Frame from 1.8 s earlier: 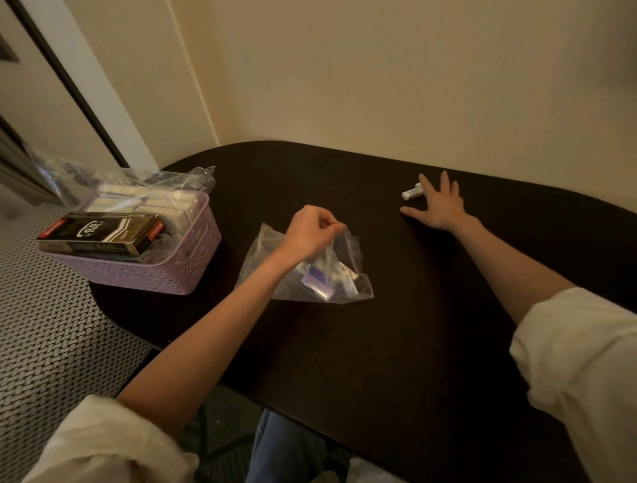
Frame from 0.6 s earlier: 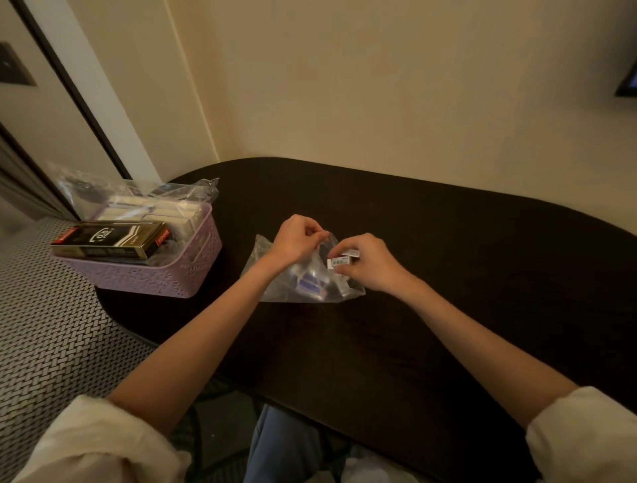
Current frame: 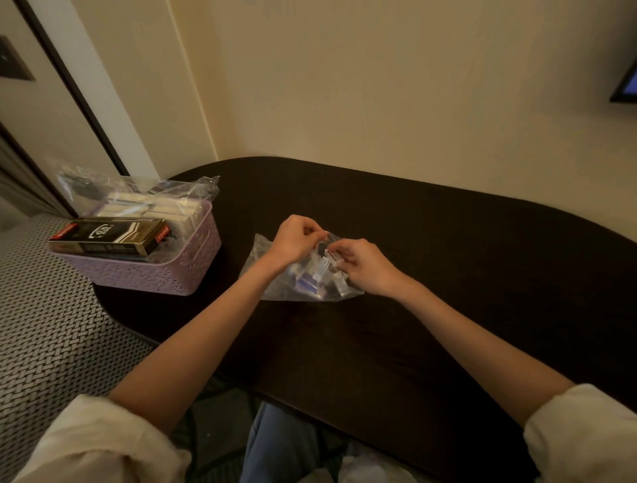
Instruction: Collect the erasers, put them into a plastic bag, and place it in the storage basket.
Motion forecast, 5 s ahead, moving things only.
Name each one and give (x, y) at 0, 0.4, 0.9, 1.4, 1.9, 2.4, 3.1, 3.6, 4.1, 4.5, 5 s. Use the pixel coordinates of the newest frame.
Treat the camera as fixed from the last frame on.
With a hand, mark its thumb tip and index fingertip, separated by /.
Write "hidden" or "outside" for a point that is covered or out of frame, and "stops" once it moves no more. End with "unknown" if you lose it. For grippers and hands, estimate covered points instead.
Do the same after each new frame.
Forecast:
clear plastic bag of erasers: (305, 275) (307, 273) (305, 267) (308, 228) (317, 244) (327, 249) (327, 237) (329, 237) (324, 248) (326, 245) (325, 251)
left hand: (325, 232)/(326, 236) (327, 231)/(327, 237) (312, 215)/(315, 221) (266, 169)/(275, 175) (275, 196)/(279, 200) (325, 244)/(326, 227) (307, 201)/(313, 204) (304, 198)/(309, 192) (287, 197)/(295, 209) (302, 210)/(300, 193) (298, 219)/(303, 214)
right hand: (339, 264)/(324, 249) (356, 256)/(359, 259) (350, 270)/(350, 274) (348, 188)/(345, 187) (360, 191)/(348, 191) (360, 195)/(361, 182) (352, 207)/(344, 207) (368, 204)/(356, 198) (357, 214)/(356, 217) (358, 220)/(356, 210) (363, 223)/(355, 220)

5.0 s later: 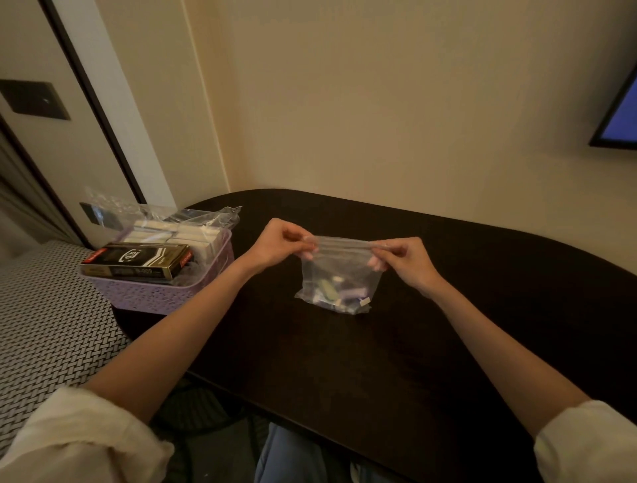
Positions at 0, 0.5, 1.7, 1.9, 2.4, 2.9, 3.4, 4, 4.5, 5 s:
clear plastic bag of erasers: (338, 275) (339, 278) (337, 286) (338, 287) (329, 276) (245, 226) (185, 239) (187, 252) stops
left hand: (313, 245)/(318, 241) (308, 239)/(315, 243) (313, 264)/(320, 262) (322, 269)/(320, 259) (306, 252)/(305, 253) (213, 205)/(207, 205) (153, 230)/(144, 231) (164, 249)/(157, 251) (202, 267)/(166, 247) (185, 256)/(161, 244)
right hand: (374, 249)/(366, 246) (375, 259)/(368, 260) (366, 280)/(366, 278) (362, 281)/(366, 267) (357, 260)/(359, 264) (273, 199)/(277, 200) (201, 201)/(205, 218) (191, 216)/(190, 224) (209, 229)/(205, 228) (207, 244)/(203, 242)

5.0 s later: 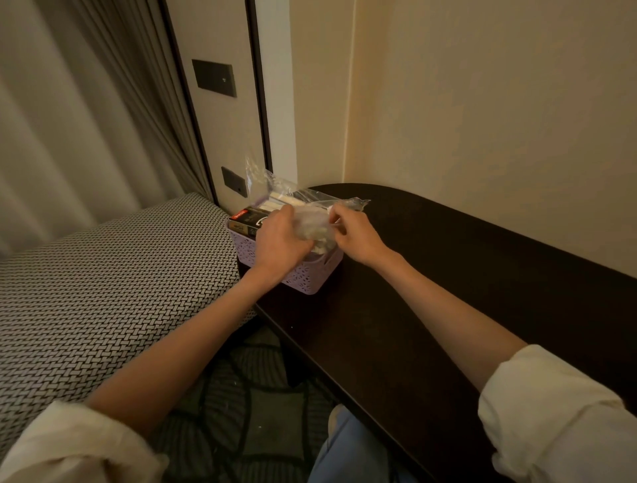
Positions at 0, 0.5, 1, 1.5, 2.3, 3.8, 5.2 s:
clear plastic bag of erasers: (315, 228) (317, 223) (318, 225) (322, 225) (320, 229) (313, 233) (432, 190)
purple storage basket with supplies: (288, 250) (288, 250) (288, 250) (288, 250) (288, 250) (289, 249) (408, 200)
left hand: (314, 236)/(296, 220) (316, 227)/(301, 207) (318, 224)/(308, 202) (321, 234)/(310, 224) (316, 246)/(303, 229) (256, 238)/(249, 232) (385, 194)/(381, 190)
right hand: (331, 229)/(329, 227) (336, 237)/(329, 240) (337, 252)/(328, 252) (345, 251)/(329, 247) (317, 214)/(331, 227) (326, 237)/(327, 250) (443, 194)/(442, 207)

